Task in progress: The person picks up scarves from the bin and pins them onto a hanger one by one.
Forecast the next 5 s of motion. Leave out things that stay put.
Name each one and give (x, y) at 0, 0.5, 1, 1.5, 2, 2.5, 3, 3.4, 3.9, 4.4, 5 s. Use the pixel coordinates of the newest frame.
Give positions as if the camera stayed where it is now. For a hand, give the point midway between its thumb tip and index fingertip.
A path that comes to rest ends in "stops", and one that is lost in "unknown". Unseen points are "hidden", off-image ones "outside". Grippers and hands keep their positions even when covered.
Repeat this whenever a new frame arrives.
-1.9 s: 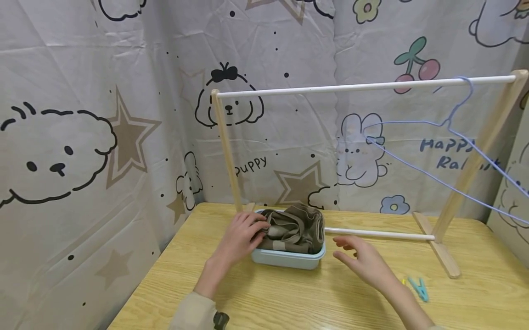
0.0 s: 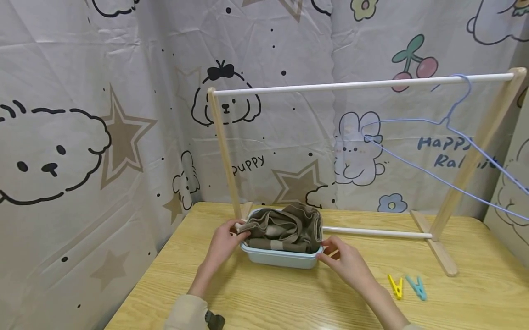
brown plaid scarf: (284, 229) (283, 229) (272, 222) (272, 226) (272, 228) (270, 225) (267, 224) (261, 212) (251, 186) (257, 171) (261, 179)
left hand: (247, 227) (245, 222) (240, 188) (246, 210) (242, 220) (250, 203) (250, 203) (240, 173) (231, 123) (224, 93) (227, 101)
right hand: (316, 249) (317, 249) (316, 248) (316, 248) (316, 248) (316, 248) (309, 250) (306, 252) (307, 253) (308, 255) (348, 234)

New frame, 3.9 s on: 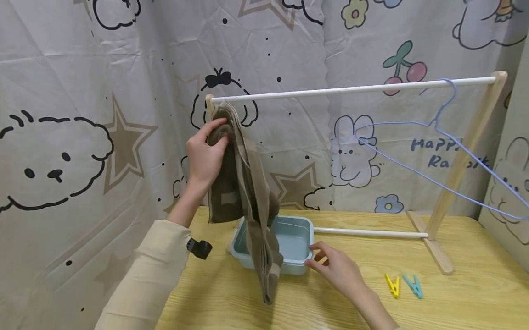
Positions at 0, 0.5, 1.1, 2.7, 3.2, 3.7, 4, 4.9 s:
brown plaid scarf: (248, 188) (254, 174) (257, 181) (256, 180) (255, 181) (255, 182) (255, 183) (280, 164)
blue wire hanger: (441, 153) (441, 153) (441, 153) (441, 153) (441, 153) (440, 153) (440, 153) (399, 151)
left hand: (228, 128) (221, 99) (224, 107) (228, 107) (228, 108) (228, 109) (228, 109) (246, 73)
right hand: (304, 253) (306, 255) (344, 234) unknown

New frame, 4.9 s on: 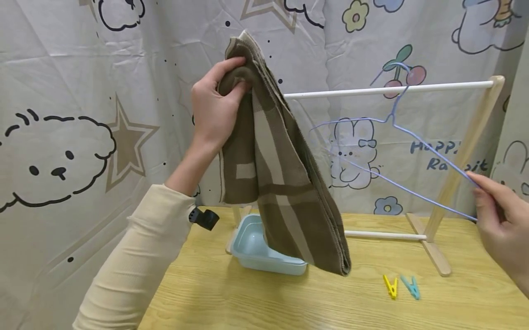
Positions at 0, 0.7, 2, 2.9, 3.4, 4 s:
brown plaid scarf: (281, 165) (320, 203) (334, 231) (328, 248) (330, 249) (336, 246)
blue wire hanger: (398, 153) (356, 137) (305, 184) (327, 181) (331, 180) (342, 165)
left hand: (249, 75) (315, 109) (349, 154) (319, 180) (286, 204) (294, 176)
right hand: (468, 181) (429, 177) (376, 217) (395, 215) (398, 215) (404, 208)

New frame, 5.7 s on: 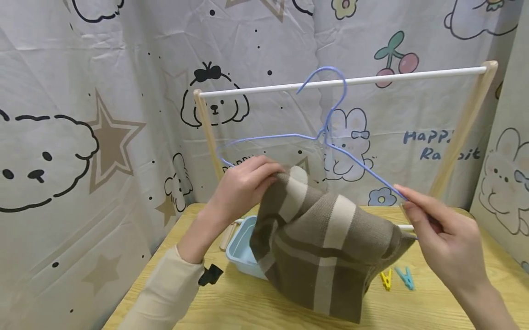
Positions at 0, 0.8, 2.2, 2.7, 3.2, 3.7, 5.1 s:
brown plaid scarf: (321, 246) (311, 257) (312, 260) (302, 245) (326, 254) (328, 256) (321, 260)
blue wire hanger: (324, 168) (322, 177) (325, 181) (299, 193) (326, 181) (328, 185) (323, 186)
left hand: (280, 173) (294, 193) (304, 209) (305, 189) (287, 208) (258, 190) (234, 183)
right hand: (396, 201) (399, 207) (404, 211) (388, 220) (411, 210) (419, 212) (409, 199)

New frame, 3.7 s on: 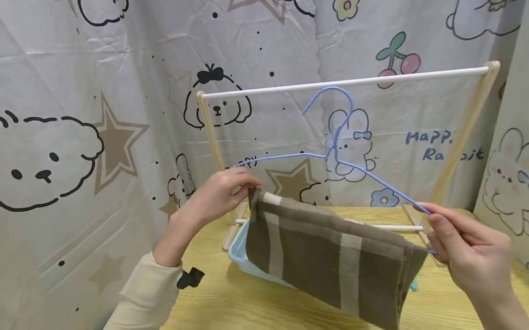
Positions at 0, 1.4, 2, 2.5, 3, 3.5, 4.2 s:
brown plaid scarf: (329, 256) (322, 260) (320, 260) (315, 261) (307, 251) (295, 235) (295, 240)
blue wire hanger: (330, 185) (325, 186) (309, 191) (303, 194) (294, 185) (284, 177) (290, 182)
left hand: (260, 191) (236, 183) (238, 201) (237, 200) (231, 197) stops
right hand: (420, 212) (410, 199) (390, 192) (377, 192) (386, 200) (390, 232) (399, 257)

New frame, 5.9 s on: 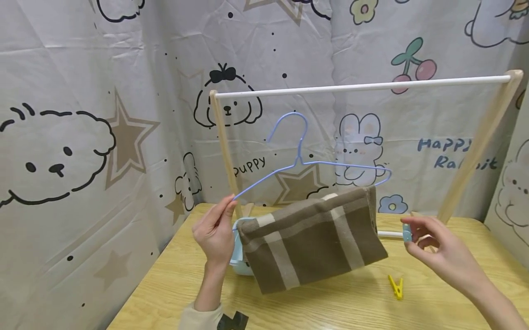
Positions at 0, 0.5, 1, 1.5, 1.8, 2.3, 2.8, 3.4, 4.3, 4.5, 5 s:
brown plaid scarf: (312, 239) (311, 232) (313, 235) (330, 246) (332, 245) (335, 251) (335, 252) (336, 254) (315, 245) stops
blue wire hanger: (303, 181) (299, 174) (306, 176) (323, 184) (331, 188) (336, 193) (336, 193) (338, 194) (313, 184) (309, 182) (307, 181)
turquoise clothespin: (407, 233) (368, 220) (324, 212) (293, 218) (280, 220) (270, 223) (266, 227) (269, 232) (252, 224) stops
left hand: (236, 199) (232, 198) (234, 200) (248, 203) (255, 205) (259, 206) (259, 207) (264, 206) (246, 200) stops
right hand: (397, 231) (363, 217) (324, 208) (293, 214) (280, 215) (270, 216) (266, 219) (271, 221) (339, 233) (350, 235) (370, 242)

